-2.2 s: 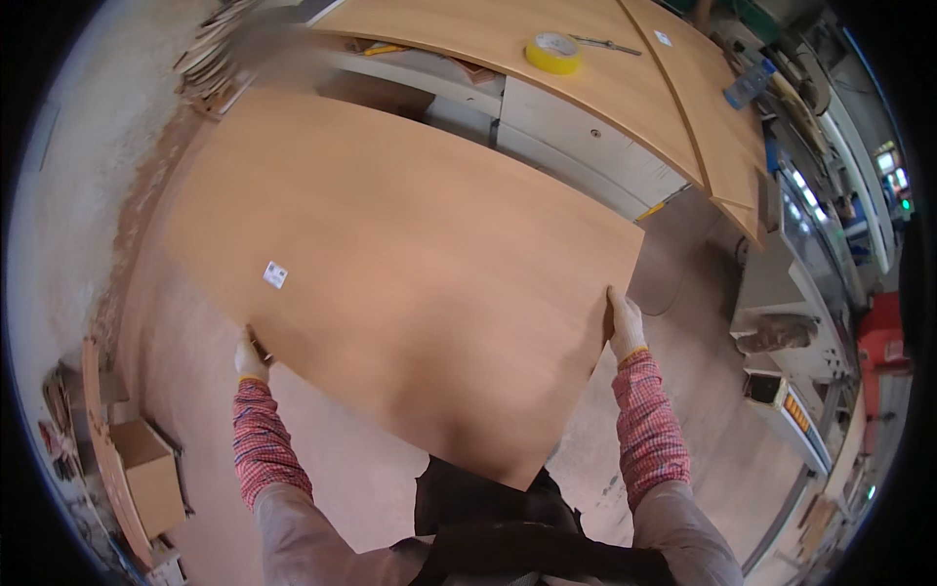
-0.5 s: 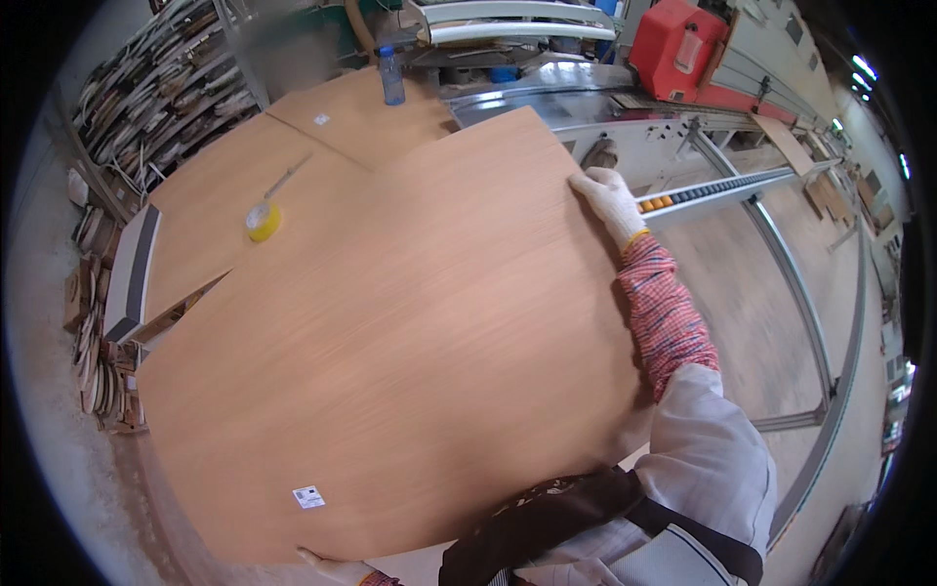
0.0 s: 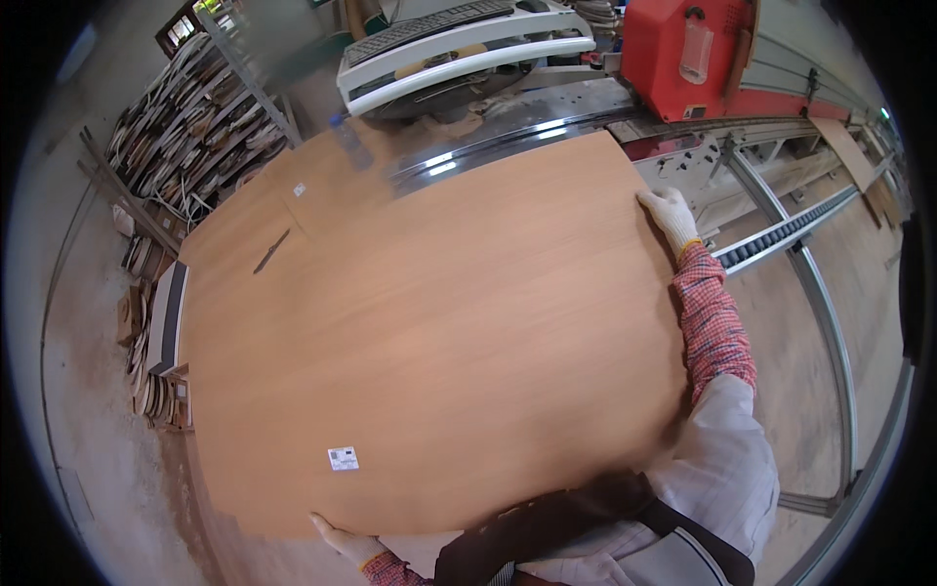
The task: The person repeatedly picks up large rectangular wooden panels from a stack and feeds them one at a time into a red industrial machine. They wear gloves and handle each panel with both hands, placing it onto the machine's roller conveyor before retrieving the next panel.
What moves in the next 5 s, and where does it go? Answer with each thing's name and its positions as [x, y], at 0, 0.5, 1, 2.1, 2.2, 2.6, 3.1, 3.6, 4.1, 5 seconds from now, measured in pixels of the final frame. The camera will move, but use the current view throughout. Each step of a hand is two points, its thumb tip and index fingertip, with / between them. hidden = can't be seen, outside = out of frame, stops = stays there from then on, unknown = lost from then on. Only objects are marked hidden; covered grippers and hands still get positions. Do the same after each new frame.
large long wooden panel: [432, 337] [455, 314] [398, 319] [532, 258] [543, 248] [563, 221] [637, 210] [637, 231] [679, 220] [751, 193]
left hand: [307, 518]/[316, 496] [350, 482]/[360, 456] [333, 499]/[331, 481] [293, 482]/[291, 474] [285, 484]/[293, 472] [294, 487]/[309, 478] [385, 473]/[392, 455] [531, 422]/[529, 398] [650, 379]/[662, 376] [650, 372]/[665, 381]
right hand: [637, 190]/[641, 200] [673, 177]/[670, 181] [658, 152]/[666, 152] [687, 348]/[685, 335] [693, 346]/[690, 336] [730, 324]/[724, 319] [779, 282]/[772, 277] [798, 260]/[789, 252] [683, 333]/[683, 328] [688, 329]/[694, 322]

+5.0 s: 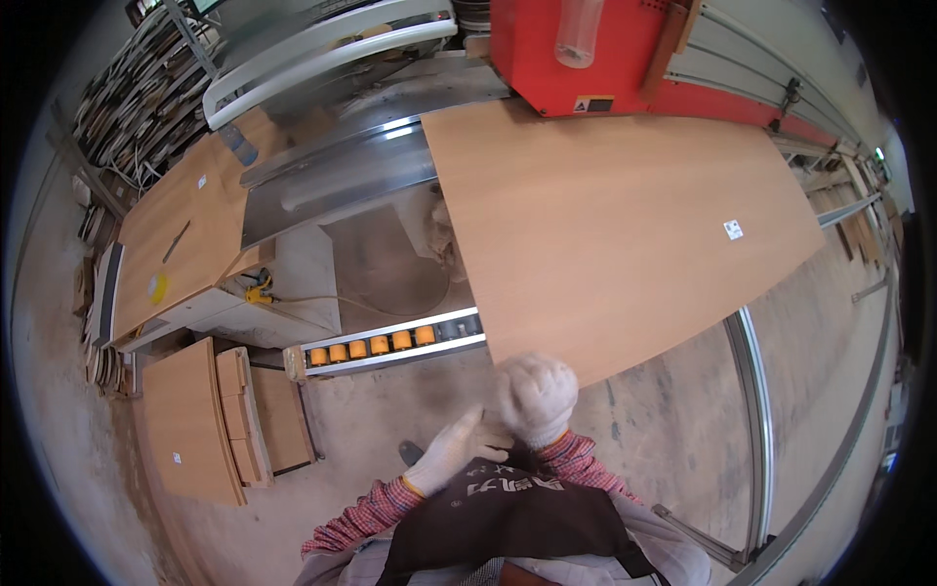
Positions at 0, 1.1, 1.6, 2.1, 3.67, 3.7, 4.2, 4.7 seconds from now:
large long wooden panel: [637, 220] [810, 167] stops
squarish wooden panel: [187, 422] [187, 422] [193, 431] [189, 425] [235, 382] [241, 379] [332, 342] [351, 309]
left hand: [476, 406]/[503, 415] [270, 501]/[284, 500] [256, 496]/[267, 497] [250, 501]/[264, 499] [204, 472]/[218, 470] [205, 466]/[217, 467] [236, 410]/[246, 422] [260, 376]/[282, 371]
right hand: [510, 375]/[511, 371] [536, 366]/[545, 349] [265, 417]/[270, 408] [224, 341]/[227, 328] [388, 353]/[408, 356] [409, 347]/[428, 352] [560, 323]/[582, 322] [407, 432]/[407, 418]

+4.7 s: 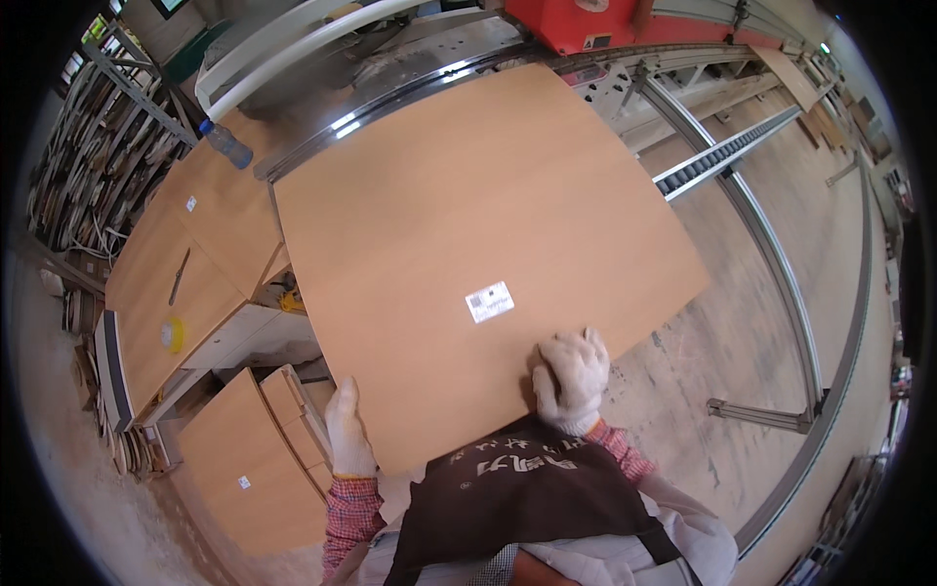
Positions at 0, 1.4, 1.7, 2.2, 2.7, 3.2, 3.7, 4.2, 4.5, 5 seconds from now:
squarish wooden panel: [476, 249] [561, 158] [615, 136] [680, 123] [705, 121] [714, 127] stops
squarish wooden panel: [246, 469] [246, 469] [246, 469] [246, 469] [246, 469] [246, 469] [268, 476] [319, 477] [346, 447] [344, 402]
left hand: [348, 378]/[364, 366] [421, 216]/[425, 220] [475, 184]/[470, 189] [552, 140]/[546, 148] [592, 201]/[578, 184] [349, 518]/[355, 517] [362, 511]/[372, 504] [402, 529]/[398, 527] [320, 543]/[322, 541] [286, 534]/[294, 520]
right hand: [544, 366]/[545, 349] [598, 301]/[600, 283] [649, 254]/[647, 239] [645, 249]/[644, 243] [704, 175]/[701, 176] [580, 296]/[574, 301] [384, 451]/[391, 447] [410, 413]/[423, 411] [424, 415]/[441, 410] [478, 389]/[486, 384]

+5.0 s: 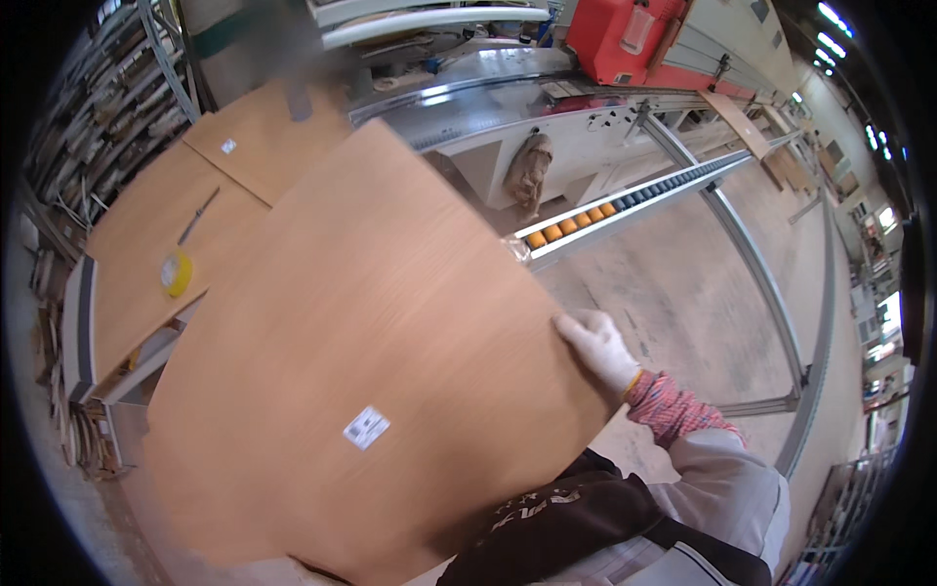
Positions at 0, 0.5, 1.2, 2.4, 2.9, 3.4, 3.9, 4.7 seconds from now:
squarish wooden panel: [388, 366] [562, 235] [591, 170] [608, 130] [622, 154] [651, 155] [660, 144] [746, 108]
left hand: [282, 545]/[291, 530] [334, 390]/[338, 383] [386, 321]/[390, 319] [398, 216]/[397, 223] [484, 181]/[480, 189] [551, 158]/[541, 163] [618, 150]/[611, 158] [338, 536]/[346, 533]
right hand: [561, 322]/[555, 330] [663, 220]/[656, 237] [601, 301]/[607, 282] [598, 301]/[604, 290] [661, 245]/[662, 236] [656, 249]/[660, 242] [682, 205]/[680, 209] [597, 353]/[596, 352]

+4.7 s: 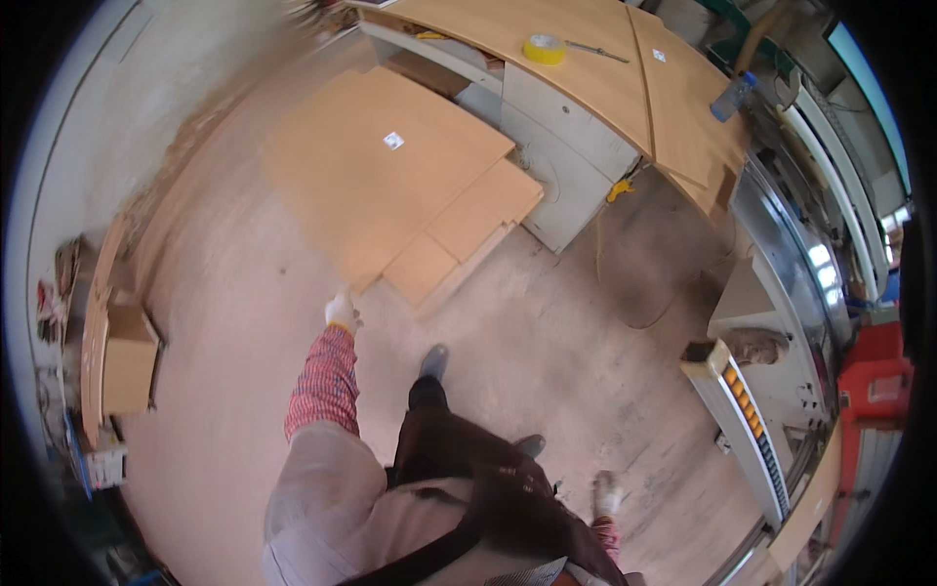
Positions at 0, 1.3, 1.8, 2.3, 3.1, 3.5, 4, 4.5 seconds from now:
squarish wooden panel: [384, 164] [470, 294] [664, 319] [763, 392] [784, 369] [779, 367] [813, 401] [837, 443]
left hand: [344, 284]/[348, 291] [303, 279]/[317, 282] [424, 197]/[431, 211] [642, 248]/[636, 255] [687, 262]/[680, 269] [702, 226]/[691, 231] [741, 280]/[729, 283] [771, 336]/[762, 334]
right hand: [603, 478]/[603, 475] [552, 393]/[551, 400] [701, 463]/[682, 460] [748, 484]/[737, 487] [693, 416]/[708, 413] [690, 423]/[709, 420] [719, 463]/[731, 461] [751, 493]/[754, 492]

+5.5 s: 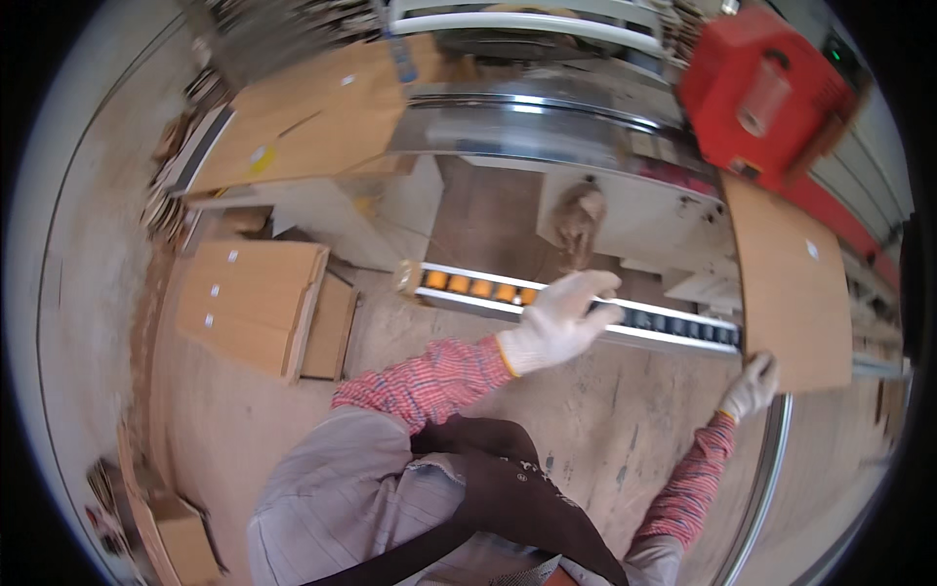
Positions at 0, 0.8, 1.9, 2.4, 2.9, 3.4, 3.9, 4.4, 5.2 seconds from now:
squarish wooden panel: [794, 286] [834, 181] stops
narrow wooden plank: [363, 97] [351, 99] [423, 163] [478, 151] [506, 145] [503, 141] [535, 153] [603, 154] [687, 171]
left hand: [608, 311]/[608, 286] [351, 175]/[367, 195] [290, 127]/[299, 124] [308, 158]/[323, 158] [344, 146]/[355, 151] [301, 146]/[299, 156] [319, 142]/[301, 159] [378, 136]/[355, 139] [526, 135]/[520, 123]
right hand: [766, 352]/[759, 357] [366, 196]/[382, 171] [602, 229]/[589, 235] [627, 201]/[655, 199] [502, 173]/[521, 134] [508, 168]/[526, 135] [508, 171]/[529, 138] [590, 180]/[607, 146] [588, 180]/[607, 155]

